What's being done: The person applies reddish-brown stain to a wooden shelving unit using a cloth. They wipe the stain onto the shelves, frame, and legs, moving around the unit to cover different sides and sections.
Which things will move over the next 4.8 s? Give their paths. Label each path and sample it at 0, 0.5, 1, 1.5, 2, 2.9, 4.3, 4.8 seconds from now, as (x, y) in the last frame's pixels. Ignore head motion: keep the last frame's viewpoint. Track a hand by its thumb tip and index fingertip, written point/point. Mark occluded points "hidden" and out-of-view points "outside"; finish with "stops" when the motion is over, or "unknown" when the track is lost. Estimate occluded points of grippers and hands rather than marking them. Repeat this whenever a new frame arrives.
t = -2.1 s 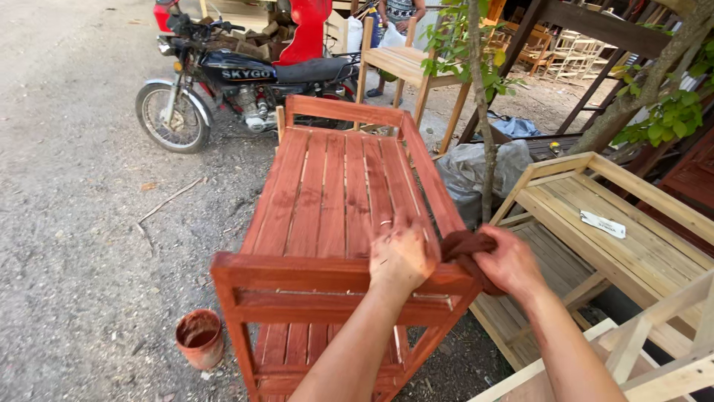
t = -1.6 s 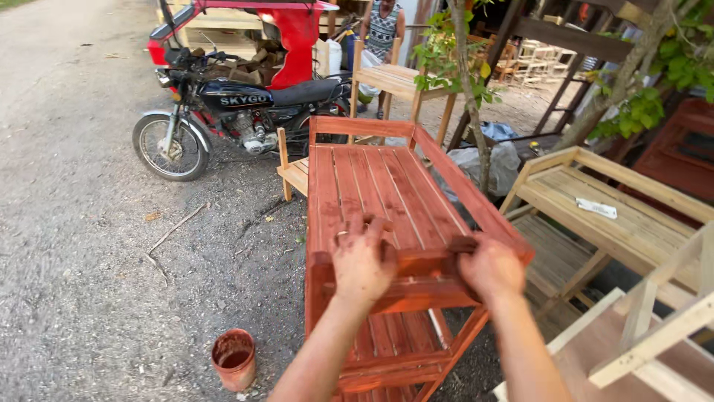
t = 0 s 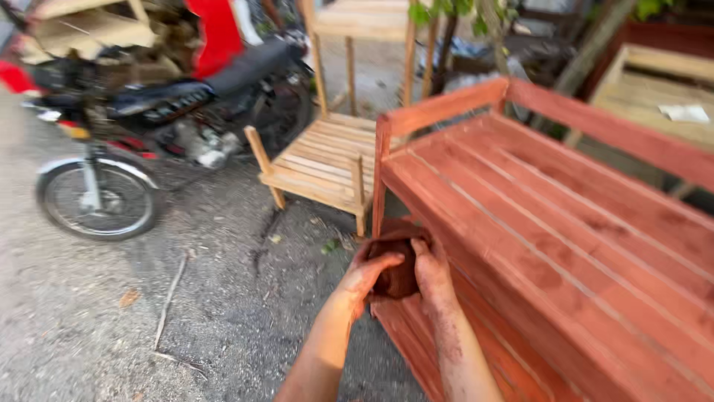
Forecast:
stain-soaked brown cloth: (396, 264) (351, 282) (372, 262) (359, 266) (349, 269) (339, 306) (351, 330) (408, 392)
left hand: (400, 255)/(388, 241) (346, 273)/(352, 263) (368, 245)/(369, 262) (357, 252)/(360, 268) (343, 257)/(351, 265) (336, 299)/(336, 312) (355, 320)/(362, 330) (405, 376)/(404, 400)
right hand: (416, 241)/(413, 230) (382, 269)/(383, 269) (390, 250)/(393, 243) (375, 257)/(396, 247) (361, 268)/(370, 257) (360, 291)/(366, 282) (370, 321)/(392, 314) (426, 385)/(451, 382)

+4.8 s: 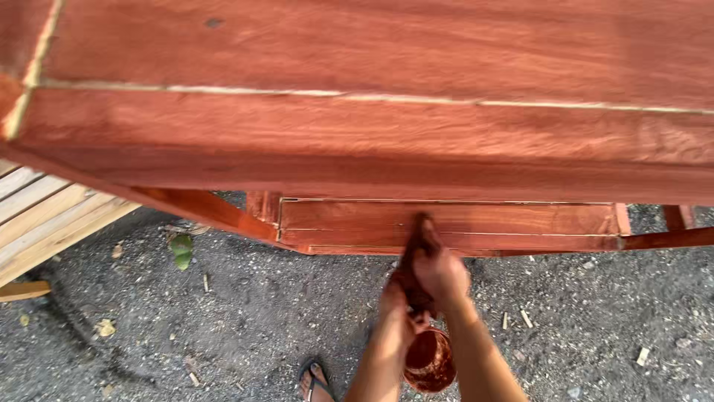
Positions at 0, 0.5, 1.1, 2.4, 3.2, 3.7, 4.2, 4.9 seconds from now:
stain-soaked brown cloth: (413, 271) (320, 288) (464, 282) (553, 233) outside outside (478, 42) (454, 84)
red-stained wooden shelving unit: (402, 128) (402, 128) (402, 128) (558, 77) outside outside stops
left hand: (396, 264)/(416, 280) (315, 293)/(324, 290) (452, 260)/(444, 245) (499, 119)/(472, 194) outside outside outside outside
right hand: (421, 249)/(428, 220) (329, 273)/(337, 239) (479, 262)/(483, 247) (547, 263)/(603, 194) outside outside (490, 19)/(506, 13) (460, 65)/(474, 60)

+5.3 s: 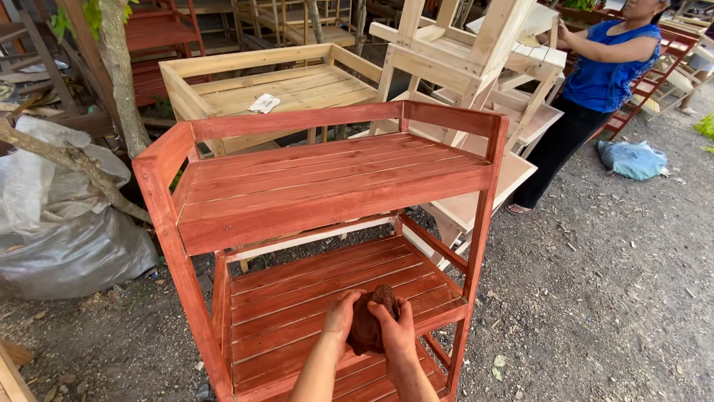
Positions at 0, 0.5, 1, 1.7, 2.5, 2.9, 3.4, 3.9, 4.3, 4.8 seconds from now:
stain-soaked brown cloth: (369, 320) (368, 319) (354, 328) (353, 316) (327, 330) (328, 388) outside (347, 339) (318, 341) (315, 322)
left hand: (361, 284)/(374, 282) (351, 291)/(363, 298) (341, 301)/(353, 305) (337, 290)/(339, 293) (288, 297)/(292, 296) (298, 349)/(307, 347) (327, 388)/(306, 377) outside (312, 361)/(308, 353) (302, 315)/(288, 314)
right hand: (375, 304)/(385, 301) (369, 304)/(379, 292) (353, 314)/(362, 301) (363, 302)/(361, 293) (348, 310)/(345, 312) (350, 351)/(327, 350) (358, 372)/(327, 371) (338, 336)/(345, 312) (336, 373)/(311, 332) (309, 295)/(306, 303)

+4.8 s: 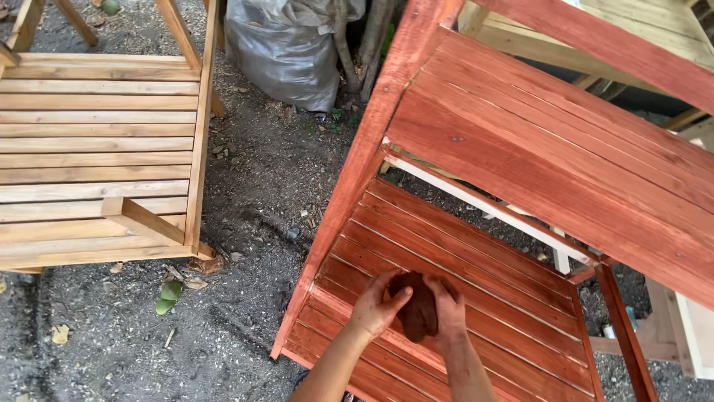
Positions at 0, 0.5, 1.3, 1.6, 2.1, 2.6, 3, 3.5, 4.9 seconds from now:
stain-soaked brown cloth: (415, 305) (381, 292) (241, 216) (284, 203) (329, 137) (377, 160) (364, 168) (343, 209) (345, 178)
left hand: (410, 288)/(398, 270) (372, 258)/(367, 259) (219, 180)/(224, 184) (272, 166)/(278, 165) (322, 98)/(327, 108) (389, 139)/(400, 143) (390, 138)/(387, 157) (367, 170)/(364, 183) (378, 151)/(385, 161)
right hand: (431, 275)/(421, 276) (396, 264)/(386, 263) (267, 191)/(278, 196) (333, 176)/(322, 178) (358, 129)/(368, 124) (416, 163)/(412, 158) (398, 196)/(394, 188) (365, 268)/(379, 254) (361, 213)/(363, 211)

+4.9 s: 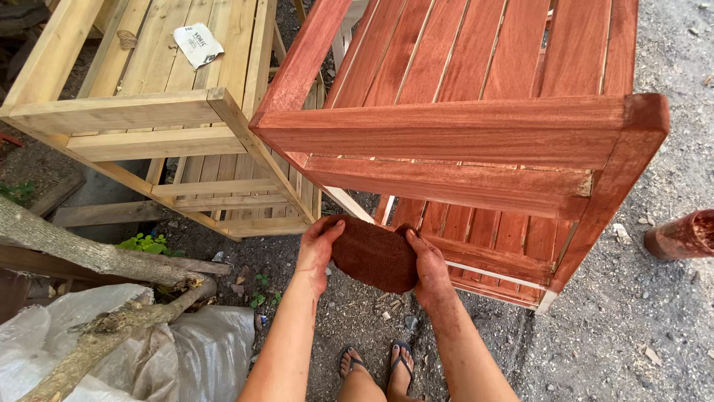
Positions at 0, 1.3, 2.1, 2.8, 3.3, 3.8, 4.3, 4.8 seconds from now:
stain-soaked brown cloth: (374, 256) (360, 244) (377, 210) (406, 221) (340, 184) (336, 188) (338, 199) (358, 224)
left hand: (345, 220)/(345, 213) (330, 228)/(351, 225) (356, 207)/(358, 193) (375, 219)/(384, 206) (332, 194)/(329, 176) (329, 187)/(346, 185) (323, 198)/(340, 189) (352, 214)/(363, 224)
right hand: (413, 231)/(402, 232) (393, 225)/(375, 216) (400, 185)/(391, 184) (451, 181)/(428, 171) (320, 152)/(325, 128) (317, 162)/(333, 122) (336, 178)/(331, 156) (360, 212)/(380, 178)

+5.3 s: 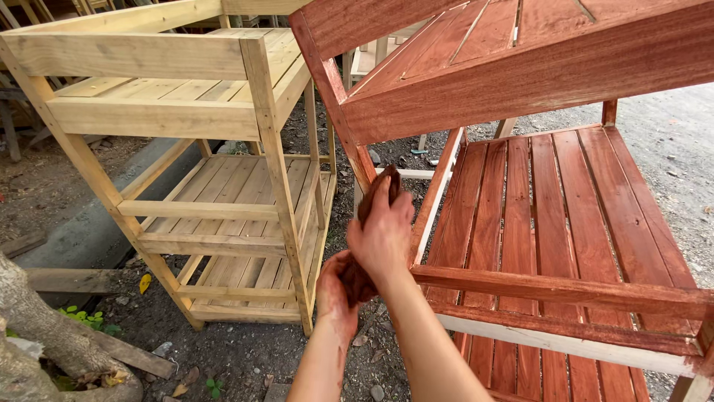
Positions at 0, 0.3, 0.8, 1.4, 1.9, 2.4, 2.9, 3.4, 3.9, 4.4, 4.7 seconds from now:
stain-soaked brown cloth: (359, 251) (400, 331) (367, 214) (388, 201) (404, 253) (415, 247) (414, 318) (395, 323) (390, 309) (387, 338) (392, 342)
left hand: (341, 255)/(357, 253) (401, 316)/(417, 323) (367, 226)/(379, 222) (378, 213)/(382, 200) (391, 254)/(394, 243) (402, 252)/(401, 240) (400, 310)/(396, 300) (390, 342)/(385, 329) (383, 318)/(384, 313) (361, 341)/(361, 331) (376, 349)/(372, 340)
right hand: (359, 225)/(391, 184) (401, 293)/(415, 266) (358, 176)/(342, 125) (373, 155)/(353, 112) (392, 216)/(377, 181) (400, 219)/(379, 181) (414, 282)/(402, 249) (413, 317)/(405, 288) (400, 299)/(399, 270) (405, 311)/(426, 283) (401, 312)/(426, 278)

